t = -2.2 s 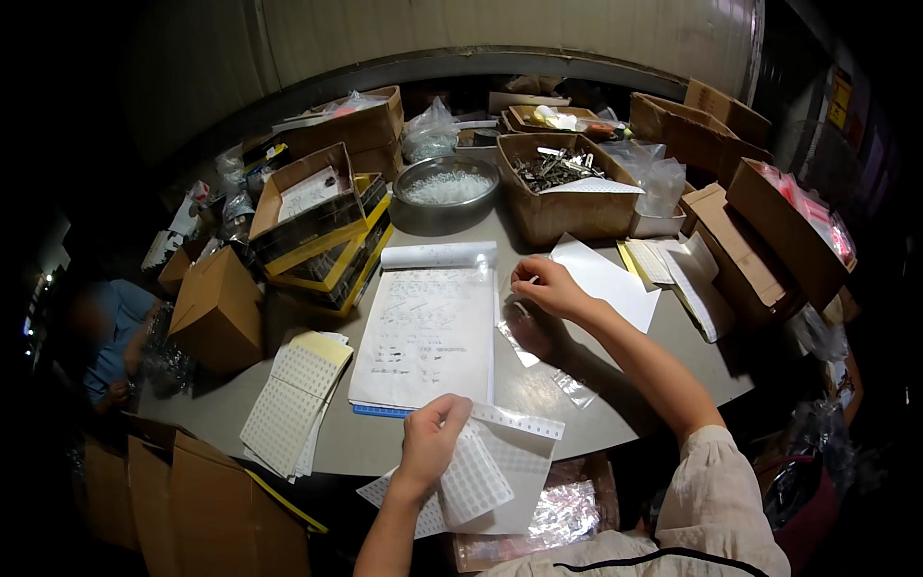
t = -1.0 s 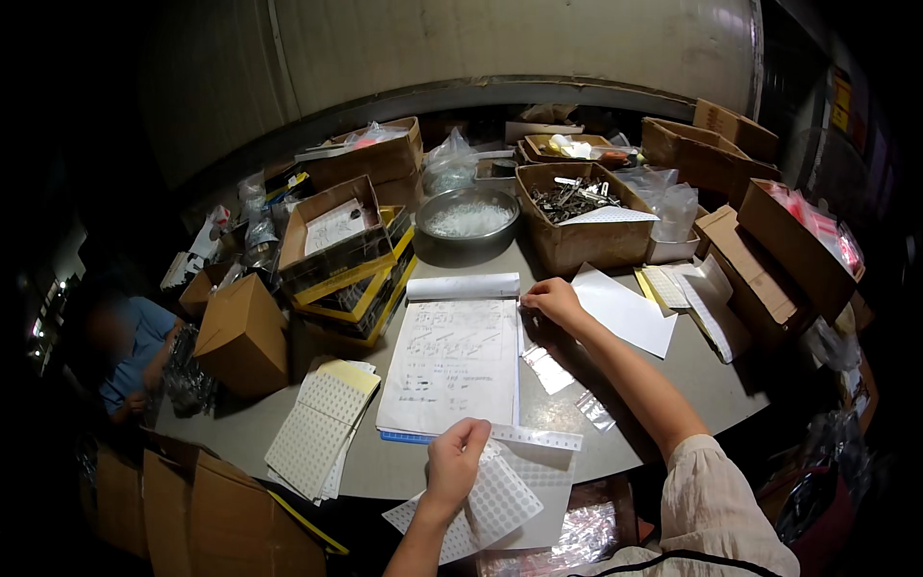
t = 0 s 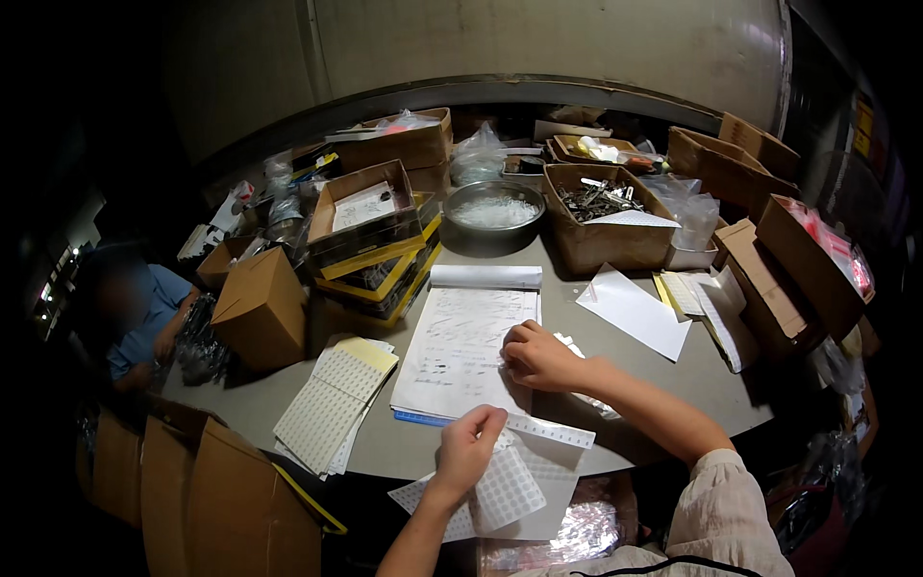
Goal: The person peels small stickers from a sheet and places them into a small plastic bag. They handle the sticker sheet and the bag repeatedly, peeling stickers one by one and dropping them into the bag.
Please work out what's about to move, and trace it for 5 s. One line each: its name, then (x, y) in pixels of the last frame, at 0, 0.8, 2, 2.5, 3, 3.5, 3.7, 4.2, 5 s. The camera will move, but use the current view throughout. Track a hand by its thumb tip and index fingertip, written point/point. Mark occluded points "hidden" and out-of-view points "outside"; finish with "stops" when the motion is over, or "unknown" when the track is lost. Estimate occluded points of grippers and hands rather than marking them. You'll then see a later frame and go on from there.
white sticker sheets: (512, 483) (499, 476) (517, 481) (521, 481) (522, 467) (523, 475) (525, 471) (536, 479) (536, 484)
small clear zip bag: (516, 378) (537, 301) stops
left hand: (501, 414)/(503, 420) (476, 402)/(481, 407) (455, 462)/(459, 428) (497, 470)/(501, 452) (518, 444)/(521, 439) (528, 445)/(531, 442) (525, 441)/(535, 439) (529, 436)/(538, 431) (536, 446)/(544, 447)
right hand: (514, 377)/(512, 365) (514, 463)/(512, 431) (548, 453)/(542, 419) (557, 465)/(547, 428) (566, 441)/(572, 418) (556, 442)/(557, 424) (556, 442)/(557, 423) (559, 441)/(564, 423) (569, 454)/(562, 438)

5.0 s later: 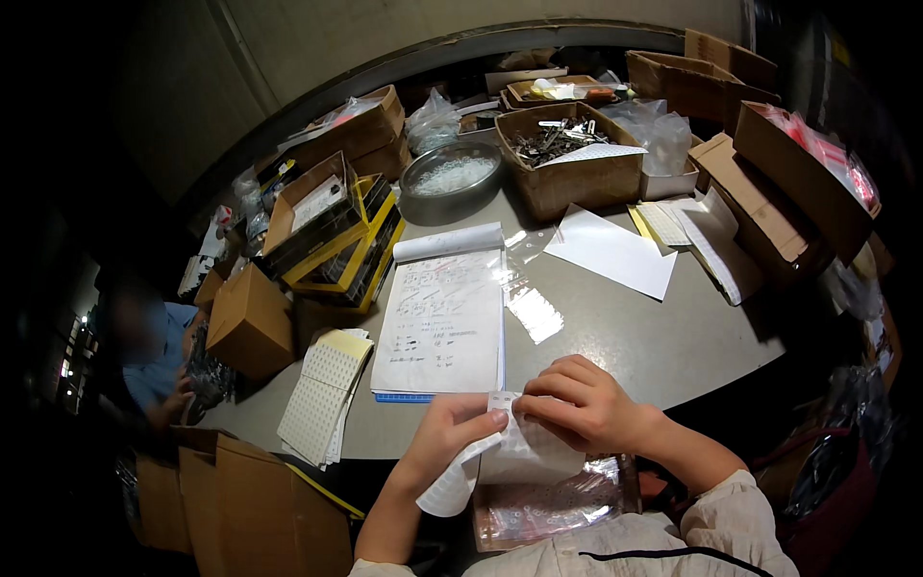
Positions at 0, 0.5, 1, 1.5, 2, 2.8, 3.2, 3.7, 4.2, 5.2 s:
white sticker sheets: (508, 453) (521, 448) (518, 429) (521, 428) (525, 430) (519, 431) (499, 430) (504, 457) (518, 467) (508, 447)
small clear zip bag: (525, 244) (525, 244) (525, 244) (524, 244) (580, 309) (589, 357) (587, 361) stops
left hand: (502, 414)/(516, 413) (511, 416)/(523, 419) (502, 405)/(518, 409) (505, 402)/(519, 408) (507, 407)/(519, 413) (498, 404)/(511, 409) (467, 413)/(482, 408) (515, 427)/(524, 418) (533, 436)/(537, 422) (475, 439)/(482, 431)
right hand: (542, 419)/(525, 404) (540, 411)/(534, 402) (564, 310)/(561, 305) (534, 255)/(538, 249) (608, 336)/(599, 327) (626, 354)/(625, 348) (621, 428)/(624, 415) (559, 429)/(551, 414) (555, 423)/(552, 410) (607, 366)/(606, 352)

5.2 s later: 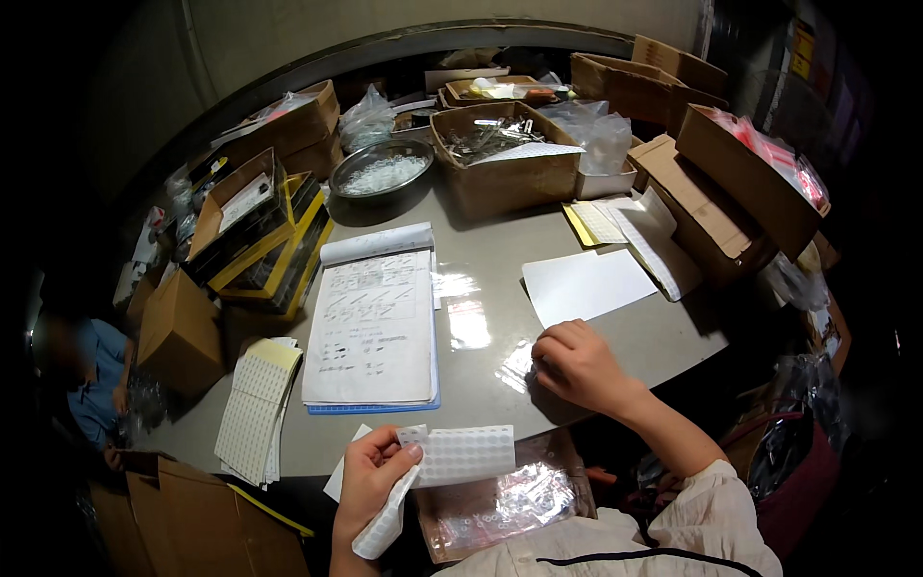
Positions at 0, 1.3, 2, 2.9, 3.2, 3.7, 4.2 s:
white sticker sheets: (450, 456) (454, 469) (447, 436) (430, 433) (386, 452) (358, 484) (344, 486)
small clear zip bag: (369, 274) (369, 274) (369, 274) (376, 280) (404, 355) (461, 329) (466, 321)
left hand: (415, 450)/(421, 441) (455, 438)/(457, 421) (423, 408)/(427, 416) (399, 414)/(413, 418) (335, 446)/(349, 450) (301, 459)/(314, 468) (285, 461)/(300, 477)
right hand: (545, 367)/(543, 353) (474, 428)/(469, 411) (431, 356)/(428, 344) (392, 290)/(388, 277) (416, 343)/(416, 338) (472, 342)/(461, 334) (474, 298)/(456, 284)

